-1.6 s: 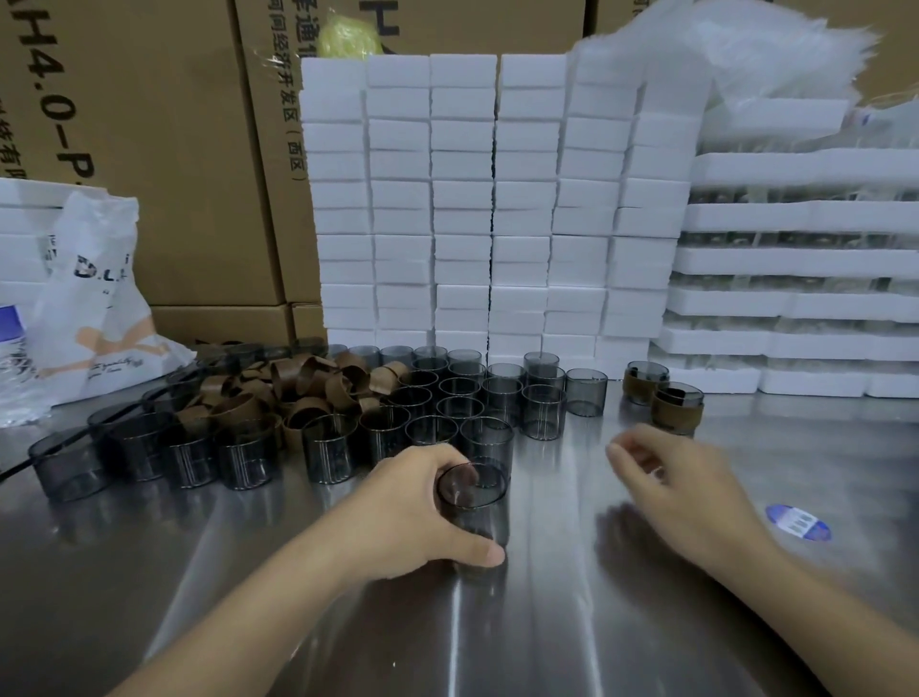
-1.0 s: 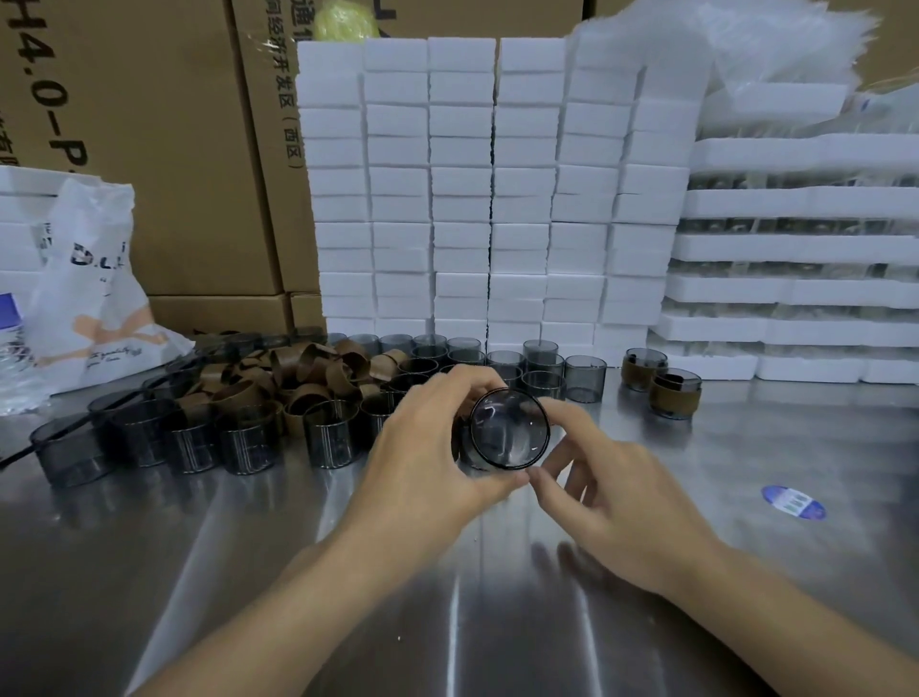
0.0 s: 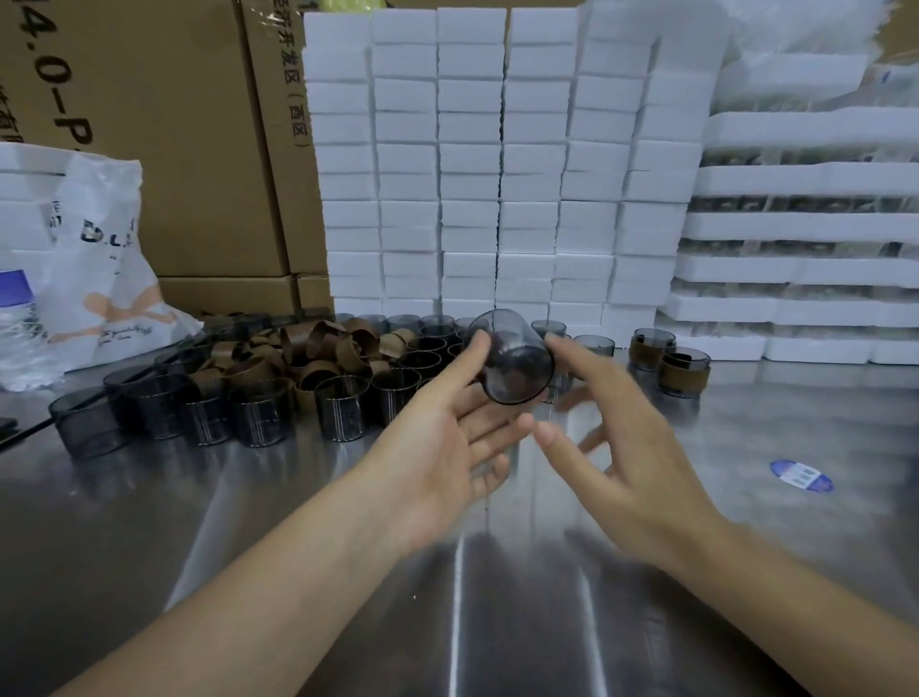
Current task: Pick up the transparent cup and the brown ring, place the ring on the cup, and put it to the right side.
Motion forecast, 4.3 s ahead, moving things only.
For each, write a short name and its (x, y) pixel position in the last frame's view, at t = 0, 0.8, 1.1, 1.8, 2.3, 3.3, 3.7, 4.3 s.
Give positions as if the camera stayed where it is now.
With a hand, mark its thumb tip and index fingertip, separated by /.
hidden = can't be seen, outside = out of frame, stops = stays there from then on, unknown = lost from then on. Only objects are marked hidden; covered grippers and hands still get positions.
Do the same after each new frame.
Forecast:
smoky transparent cup: (511, 358) (534, 372) (525, 385) (539, 412) (566, 406) (567, 410) (601, 401) (615, 392)
brown ring: hidden hidden hidden hidden hidden (348, 352) (436, 333) (557, 426)
left hand: (494, 335)/(543, 379) (525, 375)/(539, 366) (474, 346)/(550, 374) (504, 381)/(535, 348) (375, 374)/(359, 355) (358, 340)/(334, 340) (466, 354)/(435, 323) (562, 425)/(548, 390)
right hand: (542, 425)/(551, 332) (543, 359)/(504, 368) (540, 361)/(495, 378) (560, 364)/(512, 406) (574, 379)/(570, 428) (576, 383)/(569, 428) (602, 380)/(598, 411) (601, 413)/(618, 337)

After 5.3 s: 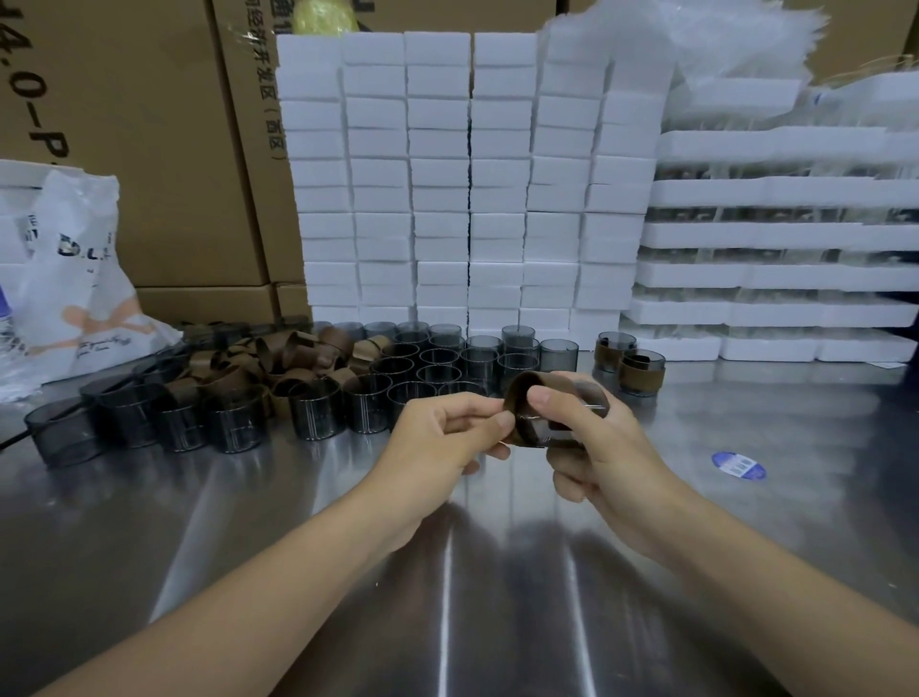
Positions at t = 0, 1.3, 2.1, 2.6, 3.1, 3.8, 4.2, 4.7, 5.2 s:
smoky transparent cup: (563, 410) (501, 395) (514, 384) (620, 393) (676, 413) (648, 388) stops
brown ring: (528, 410) (500, 392) (515, 381) (623, 395) (680, 415) (649, 390) stops
smoky transparent cup: (411, 402) (411, 402) (411, 402) (411, 402) (411, 402) (411, 402) (417, 417) (418, 417) (502, 409)
left hand: (504, 416)/(513, 414) (477, 378)/(535, 417) (476, 334)/(559, 373) (490, 377)/(523, 387) (498, 390)/(532, 400) (474, 431)/(489, 407) (440, 432)/(416, 414) (457, 443)/(416, 401) (509, 445)/(490, 375)
right hand: (530, 395)/(532, 383) (511, 407)/(505, 356) (534, 388)/(520, 358) (595, 406)/(627, 400) (657, 407)/(685, 404) (650, 415)/(647, 404) (642, 421)/(639, 405) (597, 432)/(598, 430) (498, 449)/(504, 361)

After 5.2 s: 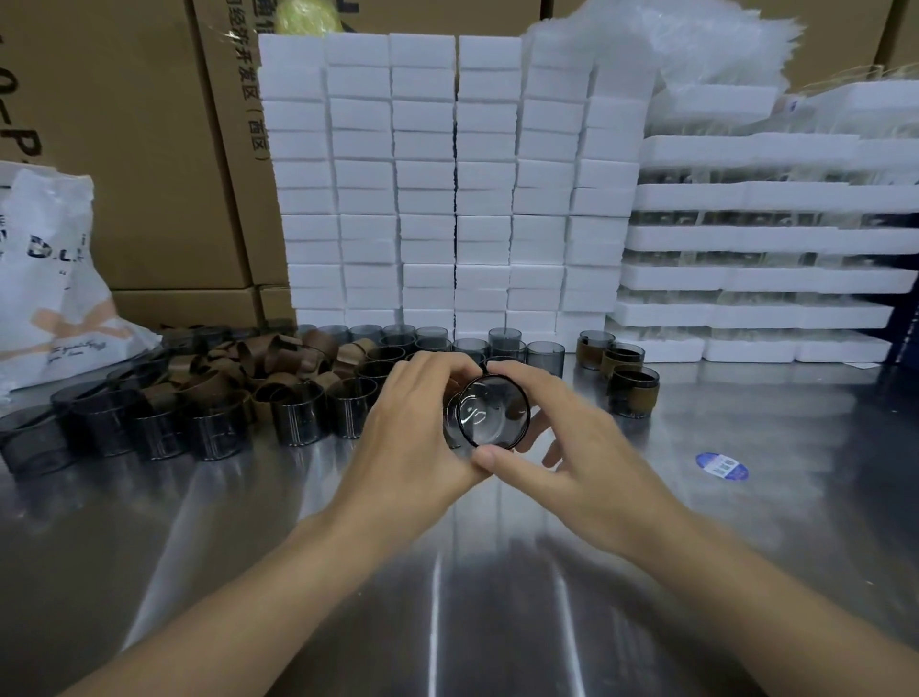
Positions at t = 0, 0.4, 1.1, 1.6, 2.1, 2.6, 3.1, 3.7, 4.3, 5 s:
smoky transparent cup: (487, 412) (502, 393) (484, 392) (484, 383) (495, 381) (492, 382) (497, 394) (491, 401) (500, 401) (504, 392)
brown ring: hidden hidden hidden hidden hidden hidden hidden hidden (292, 391) (320, 329)
left hand: (494, 449)/(475, 379) (526, 401)/(518, 400) (496, 366)/(499, 396) (505, 389)/(485, 373) (500, 365)/(521, 367) (498, 405)/(523, 357) (301, 351)/(294, 328) (319, 378)/(299, 383) (319, 380)/(297, 382) (318, 331)/(299, 293)
right hand: (482, 454)/(488, 364) (509, 417)/(508, 349) (486, 450)/(485, 345) (500, 389)/(493, 333) (498, 393)/(470, 376) (513, 372)/(467, 398) (523, 379)/(471, 420) (521, 391)/(480, 432) (522, 387)/(479, 430) (522, 389)/(483, 415)

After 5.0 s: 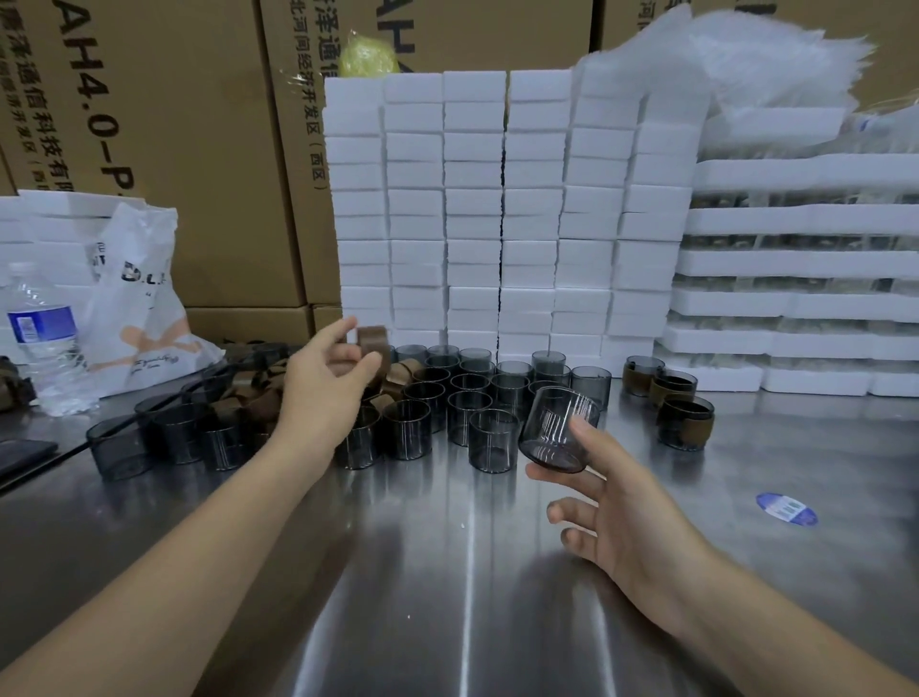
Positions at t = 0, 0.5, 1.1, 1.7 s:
smoky transparent cup: (559, 428) (577, 434) (573, 428) (589, 455)
brown ring: (373, 352) (488, 384) (517, 435) (552, 461)
left hand: (372, 355)/(355, 318) (474, 373)/(487, 358) (504, 386)/(531, 424) (560, 410)/(533, 469)
right hand: (573, 421)/(531, 444) (568, 433)/(585, 416) (546, 473)/(563, 390) (522, 495)/(582, 418)

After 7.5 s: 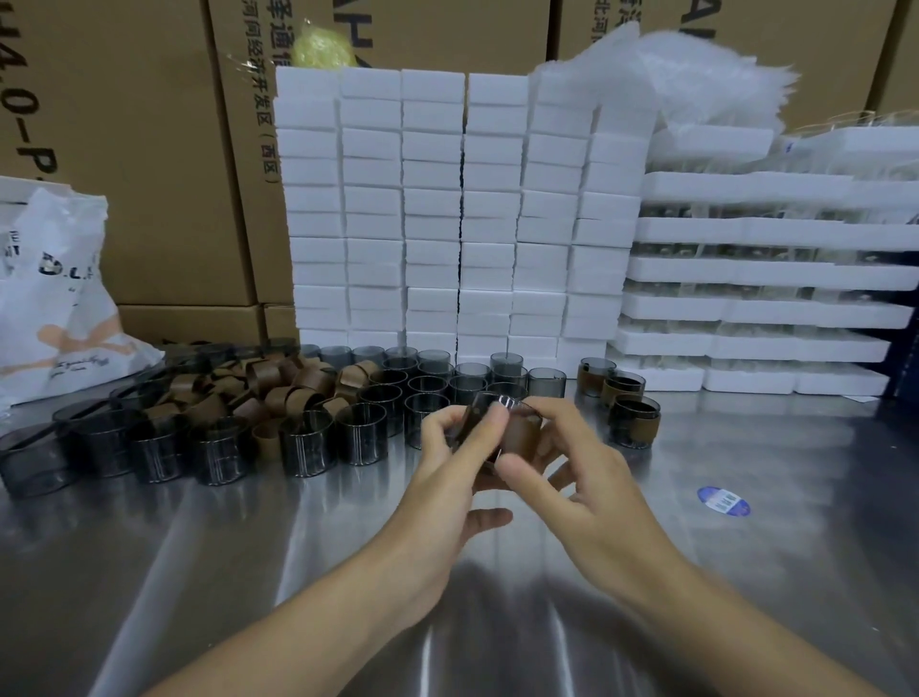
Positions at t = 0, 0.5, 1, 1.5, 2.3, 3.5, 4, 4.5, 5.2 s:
smoky transparent cup: (498, 433) (489, 432) (497, 441) (607, 452) (625, 431) stops
brown ring: (514, 435) (491, 432) (497, 440) (604, 455) (621, 434) stops
smoky transparent cup: hidden hidden hidden (451, 437) (456, 446) (479, 488) (485, 418) (488, 410) (520, 436)
right hand: (499, 460)/(508, 409) (501, 480)/(508, 405) (501, 455)/(502, 429) (600, 452)/(619, 455) (616, 446)/(612, 425) (513, 506)/(523, 492) (514, 452)/(513, 412) (510, 464)/(509, 381) (495, 474)/(532, 412)

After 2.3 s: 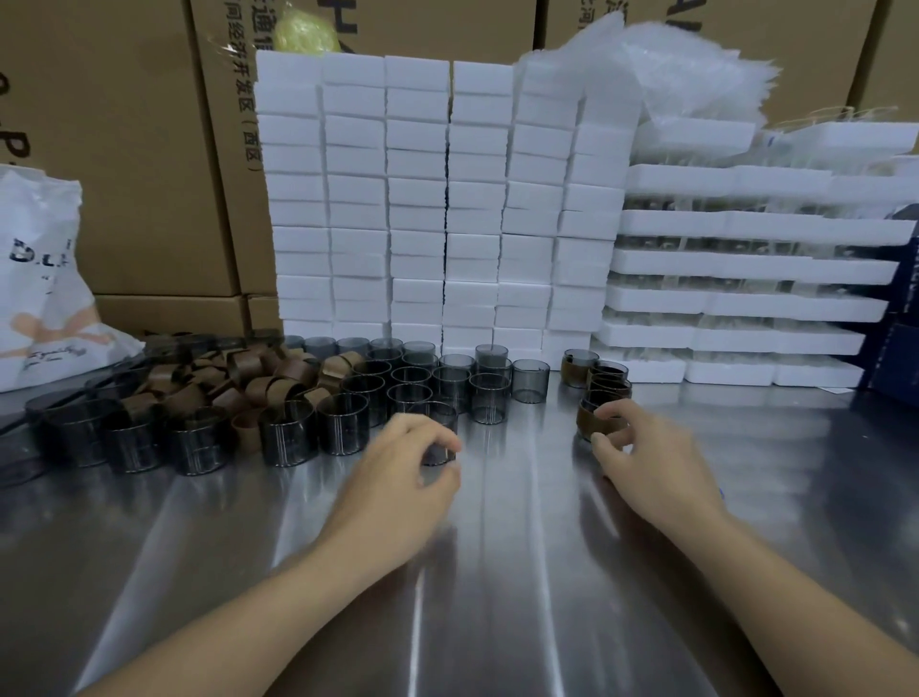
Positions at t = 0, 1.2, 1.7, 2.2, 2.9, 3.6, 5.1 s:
smoky transparent cup: (435, 434) (458, 476) (462, 405) (464, 397) (495, 422) (459, 420) (464, 418)
left hand: (453, 459)/(464, 451) (480, 501)/(452, 451) (462, 441)/(454, 356) (471, 398)/(482, 403) (465, 376)/(525, 448) (450, 390)/(493, 417) (456, 395)/(488, 407)
right hand: (595, 435)/(591, 414) (491, 493)/(502, 480) (491, 440)/(491, 400) (485, 451)/(486, 368) (469, 460)/(508, 399) (458, 479)/(473, 393) (478, 425)/(457, 413)

